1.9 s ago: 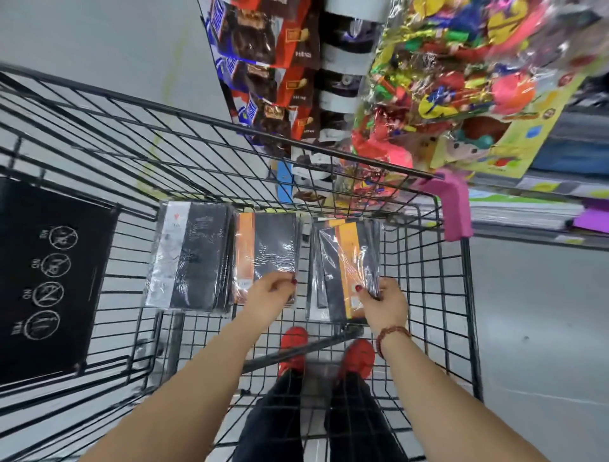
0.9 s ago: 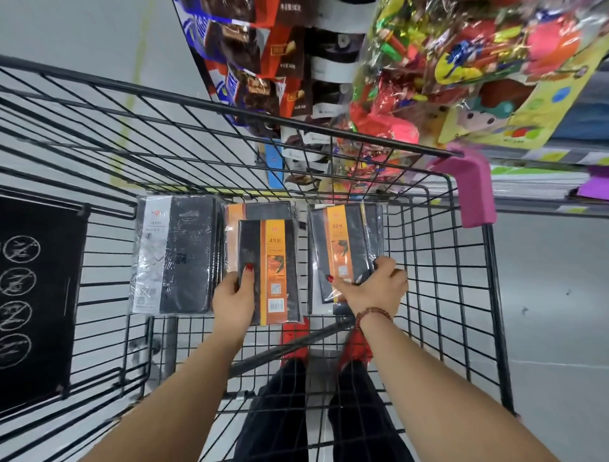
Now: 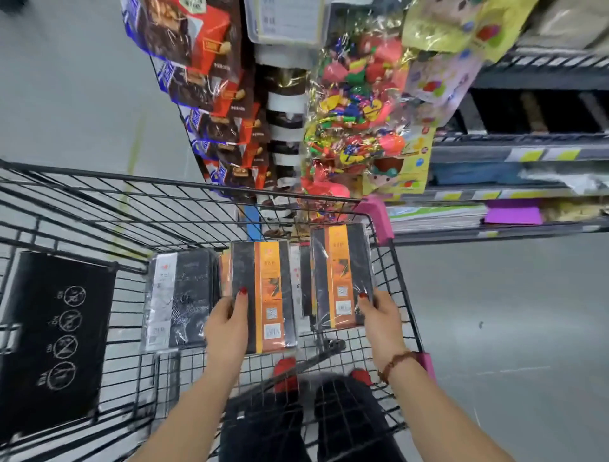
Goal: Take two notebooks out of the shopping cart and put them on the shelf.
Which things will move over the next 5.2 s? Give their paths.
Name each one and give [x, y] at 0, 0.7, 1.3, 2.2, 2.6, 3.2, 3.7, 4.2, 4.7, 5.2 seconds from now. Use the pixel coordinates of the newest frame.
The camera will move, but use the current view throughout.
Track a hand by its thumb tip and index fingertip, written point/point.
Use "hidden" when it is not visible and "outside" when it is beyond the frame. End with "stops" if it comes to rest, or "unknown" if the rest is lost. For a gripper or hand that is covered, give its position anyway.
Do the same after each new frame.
small black notebook with orange band: [263, 296] [566, 314] outside outside outside outside outside outside outside outside
small black notebook with orange band: [341, 276] outside outside outside outside outside outside outside outside outside
left hand: [243, 288]/[248, 310] [539, 294]/[495, 311] outside outside outside outside outside outside outside outside
right hand: [360, 297]/[354, 293] outside outside outside outside outside outside outside outside outside

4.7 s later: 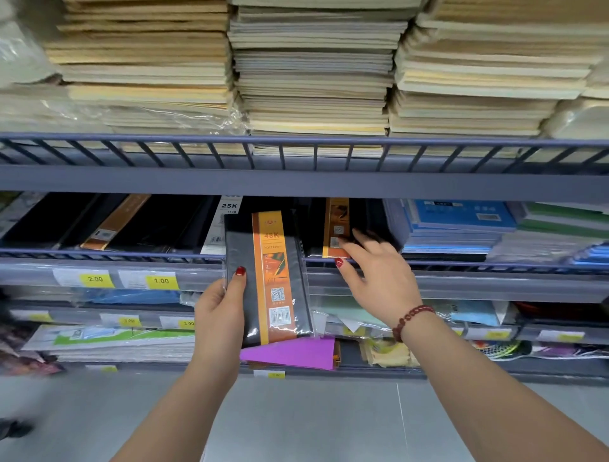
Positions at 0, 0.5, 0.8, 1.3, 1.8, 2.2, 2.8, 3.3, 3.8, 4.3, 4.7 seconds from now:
small black notebook with orange band: [268, 276] [308, 263] [337, 260] [342, 226] [343, 225] [346, 227] [370, 230] hidden hidden hidden hidden
small black notebook with orange band: [338, 227] [354, 211] [354, 211] hidden hidden hidden hidden hidden hidden hidden hidden
left hand: [242, 269]/[253, 288] [286, 253]/[294, 277] [322, 280]/[300, 262] [330, 257]/[306, 218] [327, 250]/[315, 214] [326, 258]/[325, 237] outside/[9, 286] unknown
right hand: [340, 261]/[339, 240] [328, 295]/[333, 252] [352, 295]/[363, 258] [354, 259]/[356, 234] [356, 258]/[356, 236] [354, 260]/[350, 239] [122, 337]/[110, 236] unknown

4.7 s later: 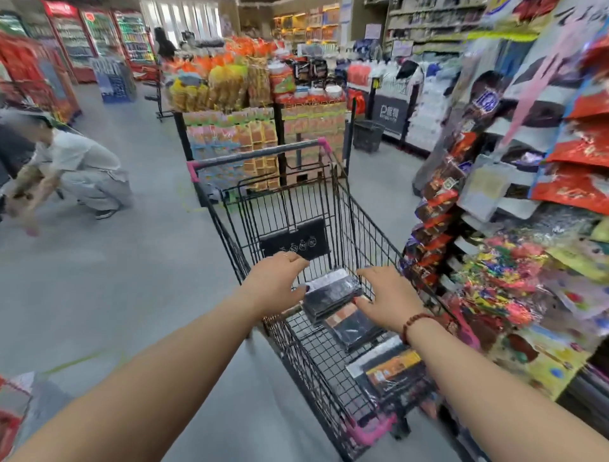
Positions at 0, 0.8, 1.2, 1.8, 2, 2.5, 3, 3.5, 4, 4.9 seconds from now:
small black notebook with orange band: [395, 369] [395, 369] [395, 369] [395, 369] [395, 367] [386, 343] [362, 319] [353, 319] [352, 313] [394, 272]
black 25K notebook with white band: [381, 358] [381, 358] [381, 358] [381, 358] [381, 358] [381, 358] [381, 358] [386, 371] [381, 360] [440, 340]
left hand: [309, 282]/[312, 256] [351, 253]/[360, 243] [366, 282]/[373, 279] [357, 328]/[368, 322] [353, 332]/[364, 326] [364, 329]/[367, 328] [360, 312]/[355, 316] [351, 314]/[343, 317] [351, 307]/[344, 311] [395, 259]/[380, 263]
right hand: [351, 296]/[353, 267] [378, 288]/[391, 280] [382, 316]/[398, 316] [376, 356]/[394, 386] [376, 365]/[394, 390] [386, 359]/[383, 355] [386, 352]/[387, 351] [373, 367]/[400, 393] [381, 366]/[385, 374] [459, 362]/[458, 355]

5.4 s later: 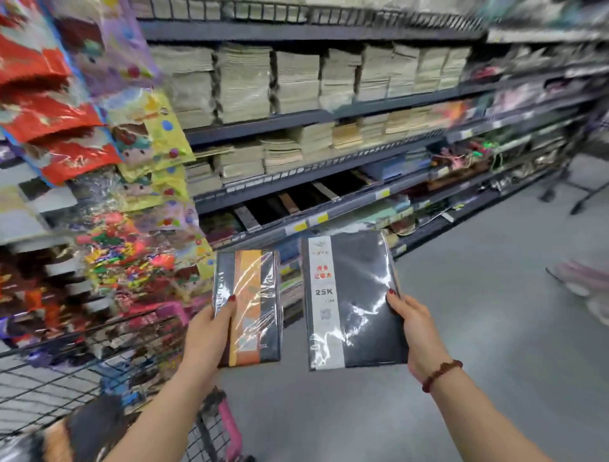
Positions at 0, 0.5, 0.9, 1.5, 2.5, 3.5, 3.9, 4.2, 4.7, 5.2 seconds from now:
small black notebook with orange band: [246, 308] [324, 257] [335, 212] [349, 196] [335, 206] [335, 205] [348, 198] [363, 189] [375, 174] [368, 173]
black 25K notebook with white band: [353, 299] [411, 257] [395, 212] [380, 194] [356, 188] [343, 185] [346, 181] stops
left hand: [232, 299]/[239, 314] [315, 248]/[317, 259] [328, 206]/[331, 215] [342, 195]/[345, 200] [326, 206]/[330, 211] [325, 206]/[329, 209] [338, 199]/[343, 203] [356, 191]/[357, 194] [376, 189]/[362, 180] [365, 180]/[352, 174]
right hand: [384, 294]/[374, 294] [435, 254]/[432, 260] [413, 207]/[411, 211] [391, 186]/[386, 191] [363, 196]/[358, 184] [347, 195]/[341, 190] [358, 195]/[352, 192] [370, 198]/[364, 189] [380, 181]/[377, 176] [370, 179]/[366, 171]

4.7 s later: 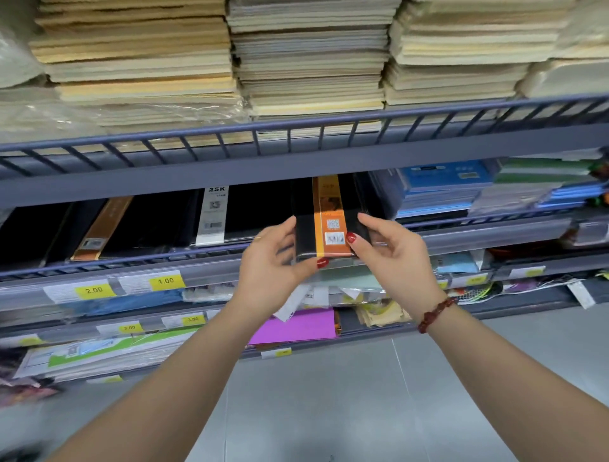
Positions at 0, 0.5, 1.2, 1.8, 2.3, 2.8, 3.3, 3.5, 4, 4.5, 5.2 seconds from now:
small black notebook with orange band: [328, 217] [329, 200] [328, 194] stops
left hand: [322, 264]/[300, 216] [327, 212]/[304, 182] [291, 240]/[284, 208] outside unknown
right hand: [348, 240]/[356, 213] [345, 211]/[352, 180] [337, 228]/[338, 194] outside unknown

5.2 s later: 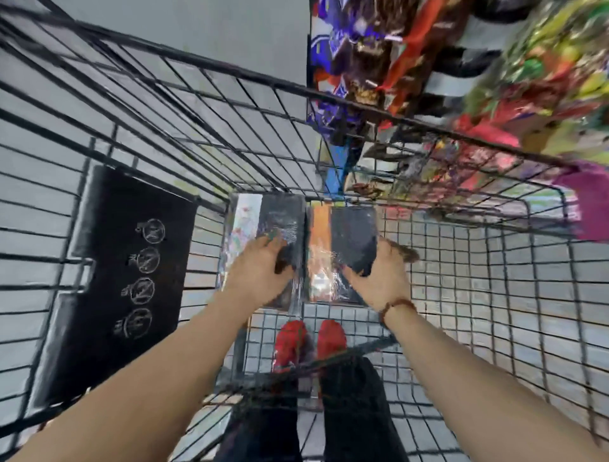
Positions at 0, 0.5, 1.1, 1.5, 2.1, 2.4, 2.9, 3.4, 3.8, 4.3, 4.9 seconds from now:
wrapped black notebook with orange side stripe: [343, 253] [347, 251] [338, 247] [314, 242] [278, 239] [270, 252] [269, 262] [568, 304] hidden hidden outside
wrapped black notebook with orange side stripe: hidden hidden hidden [361, 226] [361, 226] [343, 255] [388, 268] outside hidden hidden hidden
left hand: [291, 265]/[281, 235] [283, 259]/[280, 240] [303, 248]/[303, 247] [295, 237]/[294, 238] [257, 233]/[258, 231] [251, 244]/[251, 246] [241, 249]/[243, 250] [548, 265]/[509, 266] unknown
right hand: [337, 266]/[369, 247] [348, 264]/[367, 256] [357, 246]/[361, 248] [339, 245]/[337, 242] [338, 265]/[377, 256] [340, 275]/[371, 271] [418, 281]/[420, 282] outside unknown

